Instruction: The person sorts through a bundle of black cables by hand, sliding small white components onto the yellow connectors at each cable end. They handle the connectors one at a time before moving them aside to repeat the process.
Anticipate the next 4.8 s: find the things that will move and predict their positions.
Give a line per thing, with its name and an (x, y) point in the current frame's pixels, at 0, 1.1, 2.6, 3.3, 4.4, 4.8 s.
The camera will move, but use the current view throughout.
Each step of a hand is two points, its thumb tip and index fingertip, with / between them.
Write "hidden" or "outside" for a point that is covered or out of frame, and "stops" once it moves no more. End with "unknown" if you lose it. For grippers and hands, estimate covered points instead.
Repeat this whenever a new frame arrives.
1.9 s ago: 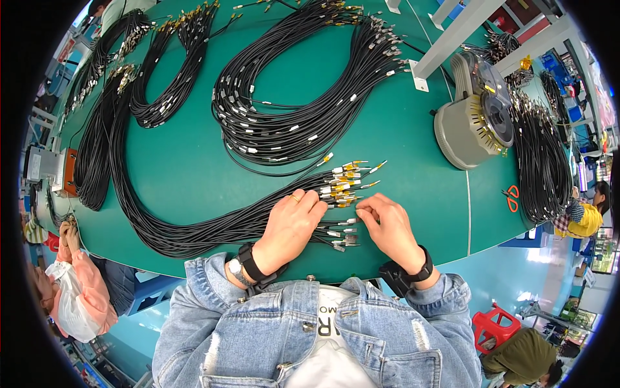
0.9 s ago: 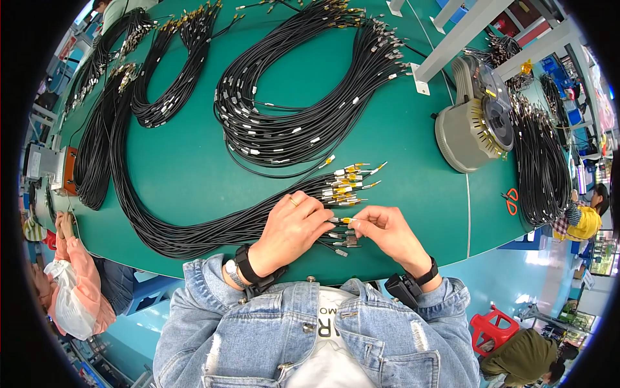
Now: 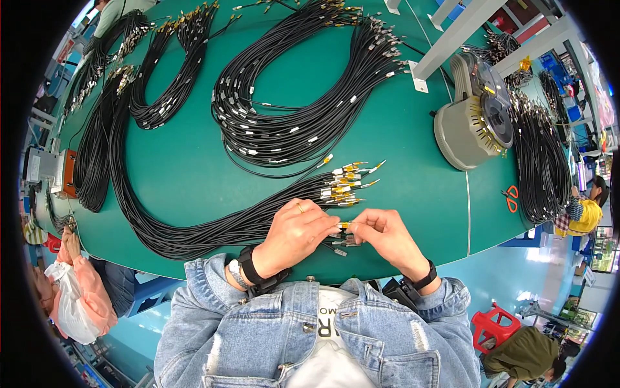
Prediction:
black cable with yellow connector: hidden hidden (351, 225) (353, 229) (354, 232) (349, 240)
left hand: (334, 233)/(336, 221) (329, 219)/(329, 207) (339, 227)/(345, 224) (339, 236)/(347, 220) (331, 236)/(349, 224) (332, 235)/(340, 222)
right hand: (352, 229)/(348, 232) (361, 227)/(361, 226) (354, 224)/(356, 231) (359, 229)/(356, 236) (359, 232)/(358, 240) (361, 240)/(360, 243)

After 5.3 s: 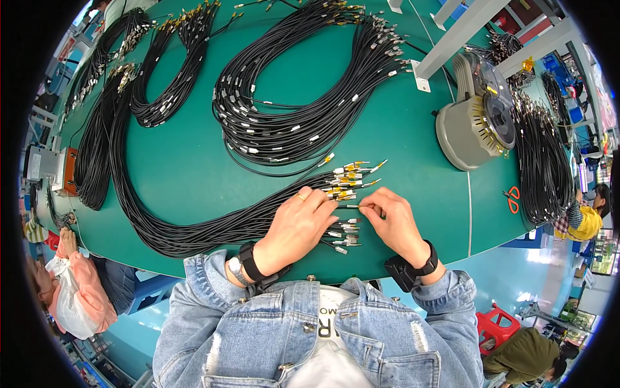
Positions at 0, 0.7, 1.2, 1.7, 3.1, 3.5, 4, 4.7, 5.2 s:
black cable with yellow connector: (349, 207) (358, 218) (361, 223) (363, 228) hidden hidden hidden hidden hidden
black cable with yellow connector: hidden hidden hidden hidden (345, 216) (346, 218) (347, 222) (349, 226) (348, 236)
left hand: (331, 218)/(334, 206) (354, 225)/(353, 215) (356, 230)/(352, 224) (360, 235)/(356, 229) (336, 222)/(336, 213) (337, 225)/(338, 216) (337, 229)/(341, 219) (344, 230)/(343, 224) (342, 239)/(345, 227)
right hand: (364, 210)/(365, 205) (367, 218)/(363, 224) (365, 223)/(363, 229) (364, 227)/(364, 233) (351, 215)/(349, 222) (351, 217)/(349, 224) (350, 218)/(350, 228) (354, 221)/(352, 233) (356, 232)/(355, 242)

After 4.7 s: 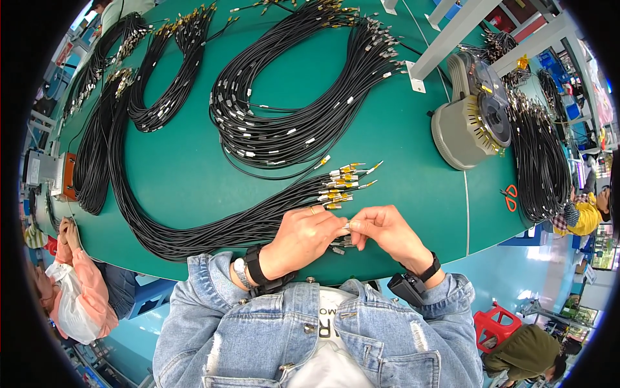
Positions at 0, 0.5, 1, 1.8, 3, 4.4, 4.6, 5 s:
black cable with yellow connector: (332, 207) (332, 207) (332, 212) (331, 218) (339, 225) hidden hidden hidden
left hand: (342, 231)/(341, 225) (340, 240)/(343, 228) (319, 217)/(315, 210) (329, 224)/(328, 214) (335, 232)/(332, 225) (320, 217)/(319, 207) (324, 221)/(322, 214) (327, 223)/(327, 215)
right hand: (352, 222)/(350, 234) (353, 233)/(353, 243) (343, 210)/(345, 207) (342, 216)/(339, 221) (341, 221)/(342, 229) (344, 208)/(346, 200) (342, 214)/(345, 216) (342, 212)/(344, 223)

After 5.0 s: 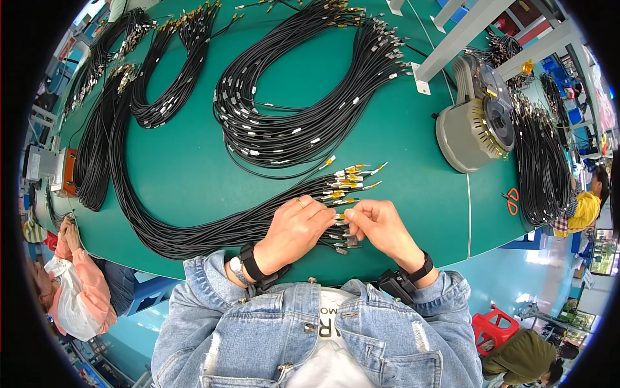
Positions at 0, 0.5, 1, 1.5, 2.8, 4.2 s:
left hand: (330, 224)/(330, 216) (334, 227)/(330, 220) (338, 231)/(336, 224) (334, 228)/(333, 219) (337, 217)/(334, 209) (343, 227)/(345, 218)
right hand: (346, 213)/(348, 224) (343, 213)/(346, 226) (345, 222)/(349, 233) (347, 225)/(350, 234) (351, 213)/(349, 216) (356, 224)/(356, 231)

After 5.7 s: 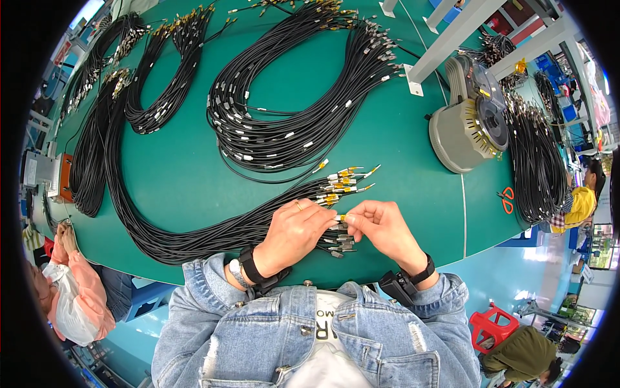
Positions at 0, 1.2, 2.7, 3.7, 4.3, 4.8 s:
left hand: (330, 224)/(331, 216) (317, 221)/(318, 214) (301, 227)/(300, 218) stops
right hand: (346, 218)/(346, 224) (349, 229)/(350, 235) (314, 215)/(314, 221) (311, 216)/(318, 230) stops

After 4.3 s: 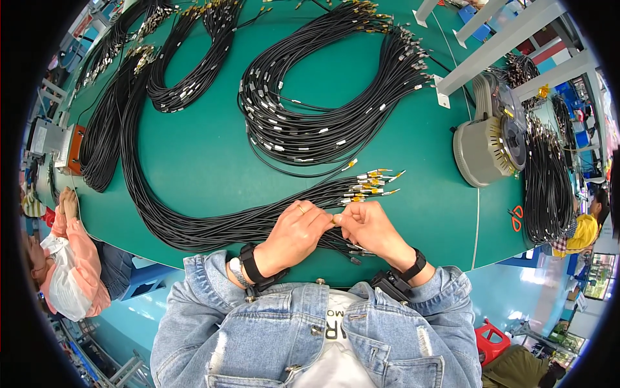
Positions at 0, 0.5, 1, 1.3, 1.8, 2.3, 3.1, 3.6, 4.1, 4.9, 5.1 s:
black cable with yellow connector: (335, 219) (334, 220) (334, 220) (334, 220) (347, 211) hidden hidden hidden hidden hidden hidden
black cable with yellow connector: hidden hidden hidden hidden hidden (351, 198) (356, 211) (356, 215) (360, 221) (361, 227) (362, 228)
left hand: (328, 226)/(328, 220) (326, 225)/(323, 219) (326, 225)/(326, 220) (325, 226)/(325, 220) (331, 226)/(331, 217) (341, 205)/(338, 198) (346, 217)/(347, 210) (350, 221)/(351, 211) (354, 225)/(359, 214) (355, 231)/(357, 223) (355, 233)/(358, 224)
right hand: (334, 216)/(340, 229) (336, 216)/(339, 229) (337, 218)/(340, 227) (337, 218)/(338, 227) (355, 210)/(356, 207) (359, 203)/(360, 190) (363, 212)/(358, 212) (362, 213)/(361, 217) (362, 218)/(362, 223) (367, 221)/(363, 230) (368, 212)/(366, 215)

